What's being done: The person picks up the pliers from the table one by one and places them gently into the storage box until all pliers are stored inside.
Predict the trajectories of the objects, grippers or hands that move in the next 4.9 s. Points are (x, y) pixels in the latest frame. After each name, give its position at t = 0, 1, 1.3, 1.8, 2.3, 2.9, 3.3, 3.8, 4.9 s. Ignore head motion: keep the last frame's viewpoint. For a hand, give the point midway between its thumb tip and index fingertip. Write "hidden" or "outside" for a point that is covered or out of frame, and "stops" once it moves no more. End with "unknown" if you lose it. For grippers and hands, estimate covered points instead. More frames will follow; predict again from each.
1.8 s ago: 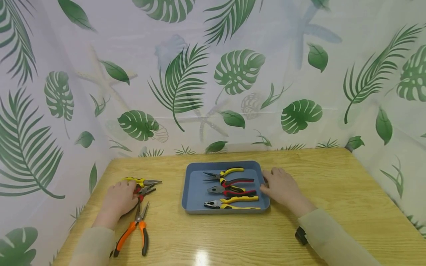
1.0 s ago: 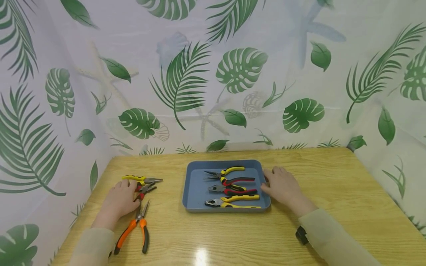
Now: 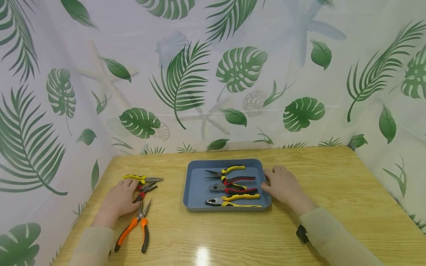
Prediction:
red and black combination pliers: (141, 192) (139, 194) (138, 195) (137, 196) (138, 194) (145, 189) (148, 188) (155, 187) (172, 182)
left hand: (153, 188) (151, 191) (150, 192) (148, 194) (149, 189) (156, 186) (157, 184) (164, 184) (179, 178)

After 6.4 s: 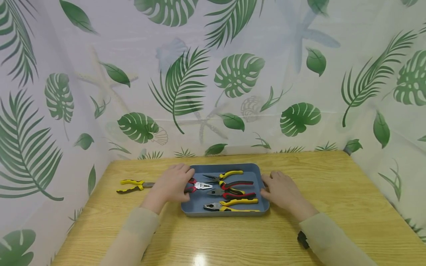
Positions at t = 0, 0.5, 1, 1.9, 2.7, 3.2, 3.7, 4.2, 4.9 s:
red and black combination pliers: (191, 185) (201, 184) (208, 184) (217, 181) (223, 179) (224, 178) (222, 179) stops
left hand: (198, 181) (207, 179) (214, 180) (223, 176) (230, 176) (231, 171) (229, 173) (227, 172) (219, 171)

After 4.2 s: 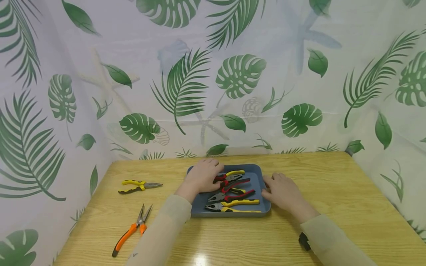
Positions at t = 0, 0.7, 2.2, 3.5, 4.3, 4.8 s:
left hand: (228, 173) (221, 172) (192, 170) (173, 174) (164, 178) (161, 179)

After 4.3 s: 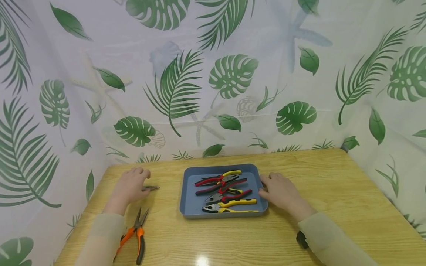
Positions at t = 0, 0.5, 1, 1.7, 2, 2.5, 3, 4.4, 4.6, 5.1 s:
left hand: (161, 180) (157, 182) (154, 183) (152, 184) (152, 185) (151, 185) (151, 185) (149, 184) (150, 183) (149, 188)

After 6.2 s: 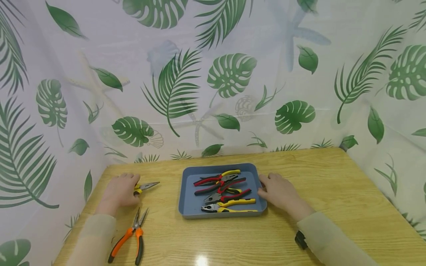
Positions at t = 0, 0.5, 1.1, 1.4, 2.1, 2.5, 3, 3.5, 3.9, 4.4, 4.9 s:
yellow and black needle-nose pliers: (138, 189) (140, 189) (145, 188) (148, 187) (155, 186) (158, 185) (165, 183) (171, 182) (177, 183) (182, 184) (189, 186)
left hand: (150, 186) (151, 184) (155, 184) (158, 183) (164, 181) (168, 180) (174, 179) (180, 176) (184, 178) (190, 179) (196, 181)

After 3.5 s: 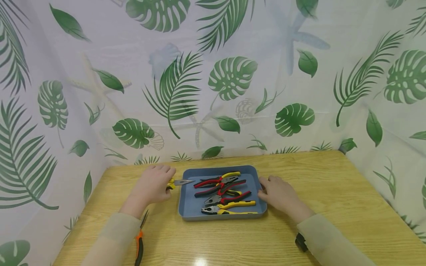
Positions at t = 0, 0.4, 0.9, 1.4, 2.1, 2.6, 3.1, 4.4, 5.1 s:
yellow and black needle-nose pliers: (171, 184) (177, 185) (182, 186) (189, 187) (203, 189) (209, 191) (216, 194) (224, 199) (223, 199)
left hand: (180, 178) (184, 180) (191, 181) (196, 183) (208, 184) (215, 186) (221, 188) (227, 192) (229, 192)

